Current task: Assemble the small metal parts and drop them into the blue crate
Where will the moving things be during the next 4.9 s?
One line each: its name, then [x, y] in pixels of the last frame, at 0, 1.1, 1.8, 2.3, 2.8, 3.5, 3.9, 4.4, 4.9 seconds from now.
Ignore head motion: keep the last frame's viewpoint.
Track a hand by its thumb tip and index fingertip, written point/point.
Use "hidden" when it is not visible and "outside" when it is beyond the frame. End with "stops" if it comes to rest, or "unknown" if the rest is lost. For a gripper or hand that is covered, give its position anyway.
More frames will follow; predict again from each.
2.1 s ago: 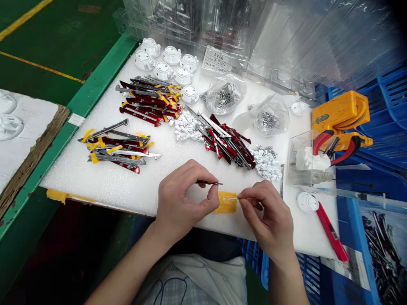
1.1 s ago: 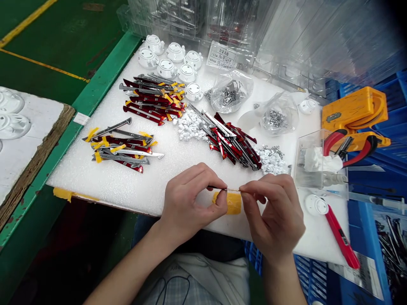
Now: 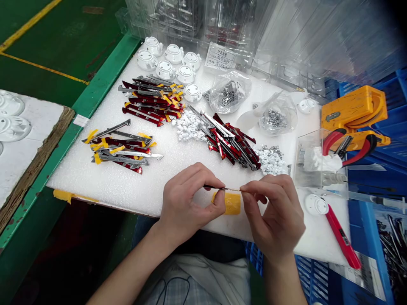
wooden toothpick: [237, 191] [264, 192] stops
thin metal rod: hidden hidden [349, 180] [351, 179] [334, 203] [271, 191] [272, 191] [277, 190] [394, 210]
right hand: [243, 190]/[241, 192] [267, 194]/[266, 195] [311, 198]/[317, 197] [374, 171]/[356, 179] outside/[365, 209] [330, 185]/[300, 195] [331, 184]/[303, 192] [329, 183]/[305, 191] outside

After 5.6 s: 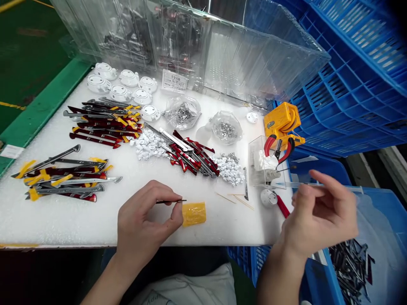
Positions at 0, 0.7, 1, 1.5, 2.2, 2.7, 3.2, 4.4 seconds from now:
red and chrome slim strip: [167, 202] [168, 204] [183, 230] [200, 241] [201, 241] stops
left hand: [172, 197]/[178, 204] [172, 201]/[178, 208] [181, 223]/[187, 235] [188, 235]/[196, 248] [194, 232]/[200, 246] [196, 236]/[199, 249] [194, 237]/[198, 250] [202, 234]/[200, 248]
right hand: [292, 179]/[303, 174] [213, 209]/[207, 208] [206, 226]/[202, 226] [200, 240]/[198, 247] [203, 237]/[201, 245] [203, 239]/[202, 247] [201, 239]/[199, 245] [204, 236]/[203, 246]

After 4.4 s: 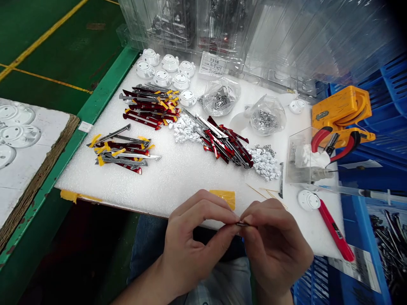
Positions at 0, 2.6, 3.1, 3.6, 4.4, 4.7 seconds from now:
red and chrome slim strip: [241, 225] [269, 212] [270, 212] [247, 236] [248, 259] [246, 261]
right hand: [239, 221]/[241, 228] [290, 213]/[288, 218] [290, 212]/[287, 217] [265, 233]/[266, 239] [243, 255]/[246, 260] [260, 254]/[254, 252]

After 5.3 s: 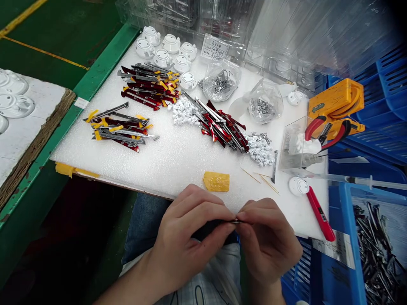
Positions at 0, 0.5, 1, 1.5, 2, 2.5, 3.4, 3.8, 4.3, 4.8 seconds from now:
red and chrome slim strip: [235, 221] [225, 218] [219, 218] [225, 222] [235, 221] [234, 220] [218, 215] [229, 202] [333, 241] outside
left hand: [231, 214]/[236, 222] [217, 214]/[223, 222] [219, 212]/[217, 222] [209, 215]/[212, 227] [208, 215]/[216, 223] [209, 213]/[210, 215] [206, 214]/[208, 218] [218, 198]/[226, 196] [230, 185]/[233, 175] [209, 172]/[214, 168]
right hand: [234, 220]/[234, 221] [233, 217]/[235, 214] [226, 218]/[225, 217] [233, 218]/[235, 223] [231, 224]/[231, 223] [243, 225]/[240, 223] [232, 214]/[234, 217] [237, 204]/[235, 205] [341, 252]/[332, 248] outside/[381, 286]

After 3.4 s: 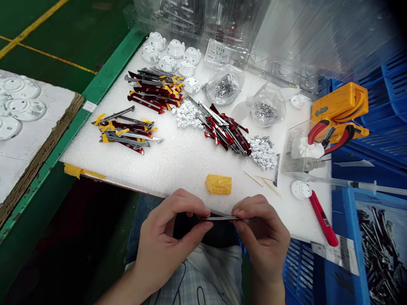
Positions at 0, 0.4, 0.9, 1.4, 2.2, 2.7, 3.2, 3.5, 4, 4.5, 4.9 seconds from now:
red and chrome slim strip: [221, 218] [231, 205] [335, 246] outside hidden hidden hidden hidden hidden hidden hidden
red and chrome slim strip: hidden hidden hidden hidden hidden hidden [222, 124] [223, 125] [231, 183] [236, 204] [238, 212]
left hand: [209, 217]/[211, 221] [220, 201]/[228, 200] [232, 188]/[235, 178] [212, 175]/[216, 171] [208, 180]/[219, 178] [206, 182]/[220, 182] [208, 187]/[220, 186] [208, 187]/[219, 187] [188, 180]/[202, 183] [220, 204]/[226, 216] [230, 213]/[239, 218]
right hand: [234, 217]/[236, 220] [239, 207]/[238, 208] [344, 257]/[335, 253] outside/[386, 293] [313, 211]/[288, 198] [215, 118]/[212, 120] [216, 121]/[216, 124] [218, 120]/[218, 125] [241, 179]/[239, 181] [244, 203]/[247, 199] [237, 211]/[234, 211]

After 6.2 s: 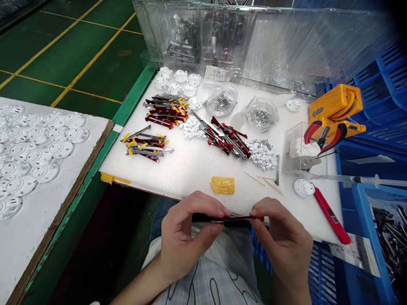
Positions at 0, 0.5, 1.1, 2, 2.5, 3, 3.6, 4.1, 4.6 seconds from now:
red and chrome slim strip: [231, 219] [234, 222] [249, 219] [237, 224] [236, 236] [245, 226] hidden hidden hidden
left hand: [227, 220]/[226, 222] [227, 229]/[228, 233] [216, 210]/[224, 216] [226, 220]/[227, 227] [239, 242]/[229, 247] [218, 218]/[222, 224] [219, 214]/[225, 221] [203, 184]/[209, 190] [209, 125]/[214, 128]
right hand: [251, 215]/[249, 219] [244, 217]/[244, 220] [270, 228]/[272, 228] [253, 222]/[253, 226] [241, 229]/[241, 232] [269, 231]/[269, 232] unknown

